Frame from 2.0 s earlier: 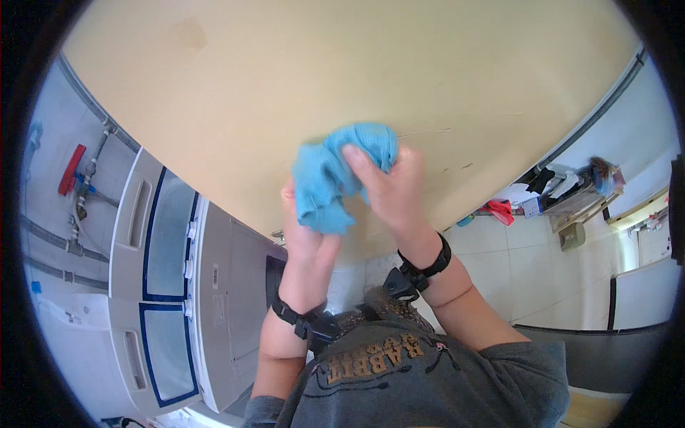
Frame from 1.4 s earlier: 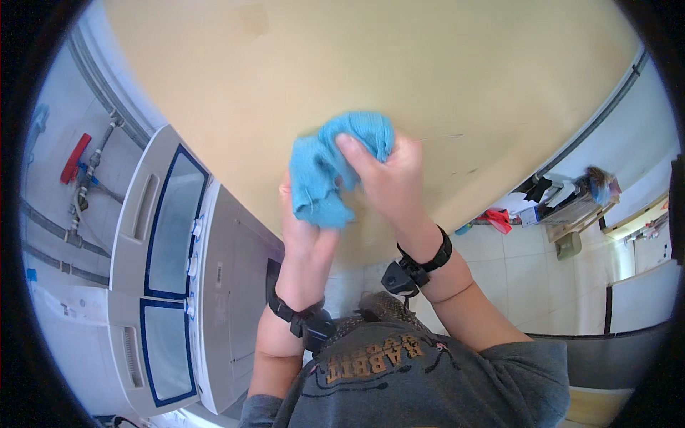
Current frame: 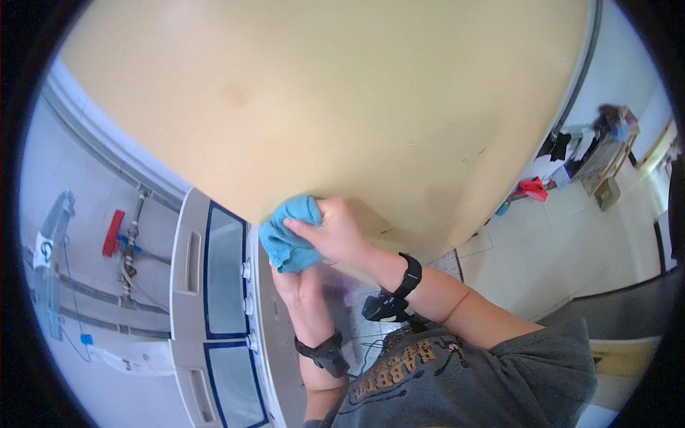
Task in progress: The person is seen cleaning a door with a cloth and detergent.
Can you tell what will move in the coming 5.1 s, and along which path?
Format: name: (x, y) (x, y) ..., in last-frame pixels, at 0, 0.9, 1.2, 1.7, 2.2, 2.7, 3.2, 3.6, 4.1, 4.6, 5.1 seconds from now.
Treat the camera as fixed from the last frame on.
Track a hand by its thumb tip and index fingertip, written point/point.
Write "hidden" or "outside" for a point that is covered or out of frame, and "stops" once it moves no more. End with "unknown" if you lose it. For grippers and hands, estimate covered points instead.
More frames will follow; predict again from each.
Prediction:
blue cleaning cloth: (289, 234) (454, 156) (301, 194) (411, 114) (415, 204) (416, 98) (424, 118) (425, 116) (421, 123) (353, 199) (447, 141)
left hand: (271, 240)/(281, 222) (433, 153)/(435, 147) (277, 209)/(285, 186) (380, 118)/(382, 106) (404, 205)/(406, 200) (386, 103)/(395, 91) (407, 122)/(413, 111) (407, 123)/(417, 114) (409, 137)/(413, 124) (340, 213)/(348, 195) (421, 145)/(425, 138)
right hand: (287, 222)/(296, 226) (464, 137)/(459, 136) (305, 177)/(319, 183) (425, 88)/(419, 97) (419, 195)/(420, 197) (423, 69)/(420, 82) (428, 91)/(432, 101) (431, 83)/(431, 94) (427, 91)/(429, 95) (355, 185)/(360, 178) (456, 121)/(450, 122)

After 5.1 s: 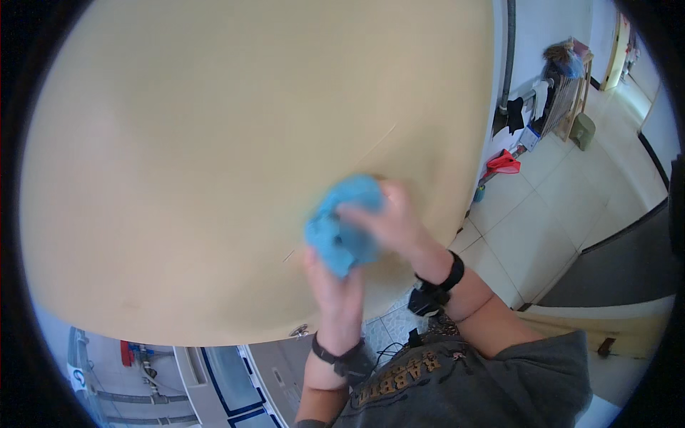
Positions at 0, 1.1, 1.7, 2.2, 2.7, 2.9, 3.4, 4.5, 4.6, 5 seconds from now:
blue cleaning cloth: (344, 224) (306, 280) (416, 164) (354, 171) (396, 240) (364, 194) (377, 250) (347, 296) (339, 296) (327, 297)
left hand: (320, 236)/(325, 223) (301, 281)/(308, 265) (397, 176)/(402, 164) (336, 186)/(333, 171) (385, 243)/(385, 235) (353, 203)/(350, 192) (367, 254)/(363, 246) (337, 299)/(337, 295) (325, 297)/(324, 291) (316, 301)/(312, 294)
right hand: (340, 205)/(339, 203) (299, 275)/(309, 266) (415, 146)/(413, 149) (352, 145)/(357, 151) (393, 228)/(394, 230) (365, 180)/(373, 188) (370, 241)/(379, 243) (343, 291)/(346, 291) (332, 286)/(338, 291) (323, 294)/(325, 292)

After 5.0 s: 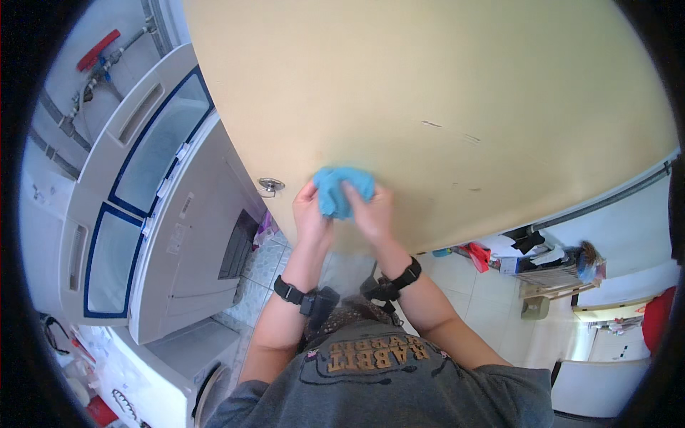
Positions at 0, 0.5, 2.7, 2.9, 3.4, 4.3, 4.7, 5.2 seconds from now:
blue cleaning cloth: (341, 189) (327, 211) (369, 194) (365, 208) (398, 190) (370, 185) (266, 168) (332, 177)
left hand: (328, 181)/(329, 173) (318, 203)/(319, 199) (361, 185)/(363, 181) (356, 202)/(358, 201) (384, 186)/(386, 187) (358, 179)/(363, 178) (266, 167)/(274, 163) (325, 172)/(327, 172)
right hand: (347, 183)/(346, 183) (330, 201)/(330, 206) (377, 188)/(375, 192) (370, 206)/(368, 208) (408, 186)/(404, 190) (376, 176)/(382, 184) (273, 173)/(280, 175) (333, 174)/(340, 177)

